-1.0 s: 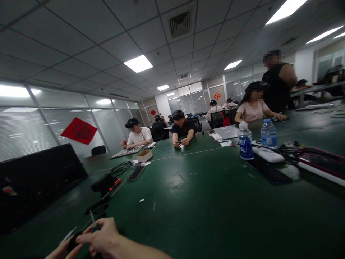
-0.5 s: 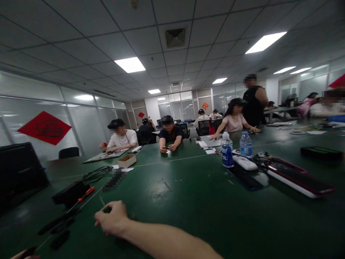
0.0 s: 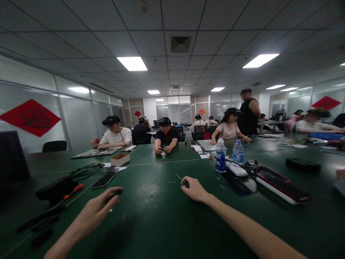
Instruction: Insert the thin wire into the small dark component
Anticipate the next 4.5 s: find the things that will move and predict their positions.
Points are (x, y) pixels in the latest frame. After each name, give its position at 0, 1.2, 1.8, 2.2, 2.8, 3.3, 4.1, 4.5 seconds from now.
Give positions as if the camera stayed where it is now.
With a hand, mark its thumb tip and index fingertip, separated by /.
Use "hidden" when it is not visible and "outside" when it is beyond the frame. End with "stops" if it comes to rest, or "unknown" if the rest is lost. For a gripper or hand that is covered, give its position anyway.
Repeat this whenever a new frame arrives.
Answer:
thin black-handled screwdriver: (184, 182) (185, 194) (185, 196) (185, 195) (186, 194) (185, 193) stops
right hand: (183, 187)/(181, 184) (185, 194)/(191, 198) (184, 197)/(190, 199) (186, 196)/(190, 198) (184, 192)/(187, 197) (183, 194)/(185, 199) (184, 194)/(185, 198) (182, 195)/(181, 194)

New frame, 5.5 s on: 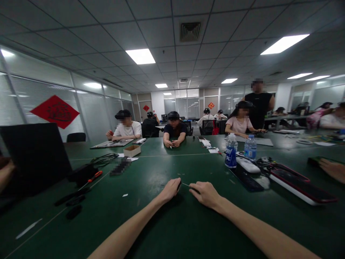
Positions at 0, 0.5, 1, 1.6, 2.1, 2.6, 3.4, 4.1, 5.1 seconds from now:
thin black-handled screwdriver: (191, 187) (193, 191) (186, 197) (192, 188) (193, 186) (193, 186) stops
left hand: (180, 178)/(180, 190) (181, 184)/(179, 193) (183, 185)/(179, 193) (181, 178)/(179, 189) (182, 178)/(181, 187) (182, 178)/(181, 188) (181, 177)/(183, 185) (181, 177)/(182, 186) (182, 180)/(182, 191)
right hand: (192, 191)/(190, 188) (194, 194)/(190, 191) (188, 199)/(185, 198) (192, 190)/(190, 189) (193, 187)/(192, 187) (193, 187)/(192, 187) (192, 186)/(191, 188) (192, 187)/(190, 190) (194, 189)/(193, 192)

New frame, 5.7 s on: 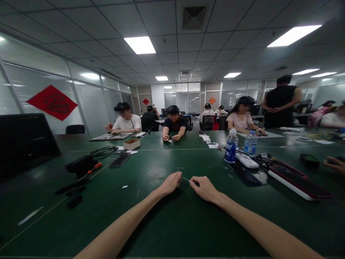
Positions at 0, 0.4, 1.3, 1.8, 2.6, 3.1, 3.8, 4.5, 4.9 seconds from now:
left hand: (181, 173)/(181, 181) (183, 175)/(181, 185) (182, 174)/(181, 184) (183, 175)/(182, 184) (184, 176)/(182, 186) (182, 174)/(181, 184) (184, 179)/(180, 188) (182, 174)/(182, 184) (185, 180)/(181, 189)
right hand: (191, 181)/(190, 185) (193, 185)/(193, 188) (193, 183)/(193, 186) (192, 184)/(192, 187) (194, 185)/(193, 188) (191, 184)/(190, 187) (193, 188)/(192, 191) (191, 184)/(190, 188) (194, 189)/(193, 192)

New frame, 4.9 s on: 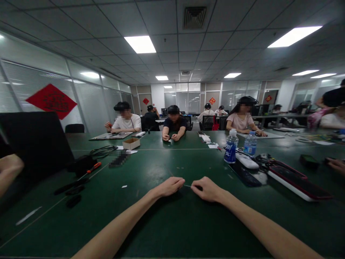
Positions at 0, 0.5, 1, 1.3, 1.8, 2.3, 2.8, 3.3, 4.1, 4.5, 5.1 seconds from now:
small black plastic component: (181, 185) (179, 182) (179, 179) (178, 180) (179, 185) (175, 176) stops
thin black-handled screwdriver: (195, 187) (194, 183) (191, 183) (191, 183) (188, 198) (189, 185) stops
left hand: (185, 180)/(181, 189) (182, 174)/(181, 186) (180, 171)/(180, 184) (180, 172)/(180, 184) (184, 177)/(181, 188) (177, 167)/(178, 178) stops
right hand: (194, 189)/(193, 192) (192, 184)/(191, 188) (189, 182)/(189, 190) (189, 183)/(190, 191) (189, 200)/(189, 205) (189, 187)/(186, 187) (187, 189)/(184, 184) (188, 188)/(185, 184) (189, 184)/(186, 182) (189, 185)/(187, 182) (188, 189)/(186, 184)

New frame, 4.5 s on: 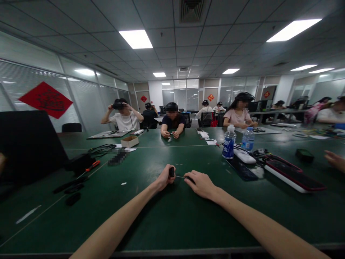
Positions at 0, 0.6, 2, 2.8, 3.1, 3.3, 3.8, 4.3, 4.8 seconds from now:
thin black-handled screwdriver: (186, 178) (186, 180) (185, 179) (184, 179) (184, 179) (192, 168) (187, 177) stops
right hand: (187, 180)/(185, 178) (186, 184)/(185, 180) (185, 181)/(183, 181) (185, 181)/(183, 182) (185, 180)/(183, 181) (191, 171)/(189, 172) (187, 179)/(185, 177) (187, 182)/(184, 181) (187, 181)/(185, 181)

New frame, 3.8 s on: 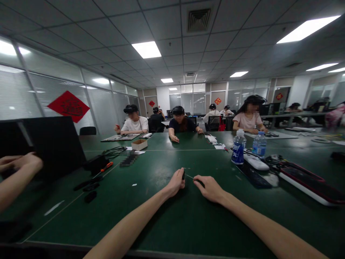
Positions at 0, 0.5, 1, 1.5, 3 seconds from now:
small black plastic component: (183, 176) (183, 176) (183, 175) (192, 180) (184, 174)
thin black-handled screwdriver: (196, 181) (196, 183) (196, 182) (208, 169) (197, 182)
left hand: (184, 168)/(185, 175) (183, 168)/(185, 175) (182, 168)/(186, 175) (191, 173)/(193, 175) (183, 168)/(184, 172)
right hand: (196, 182)/(193, 181) (196, 186)/(193, 185) (196, 185)/(194, 184) (206, 170)/(205, 172) (197, 185)/(194, 184)

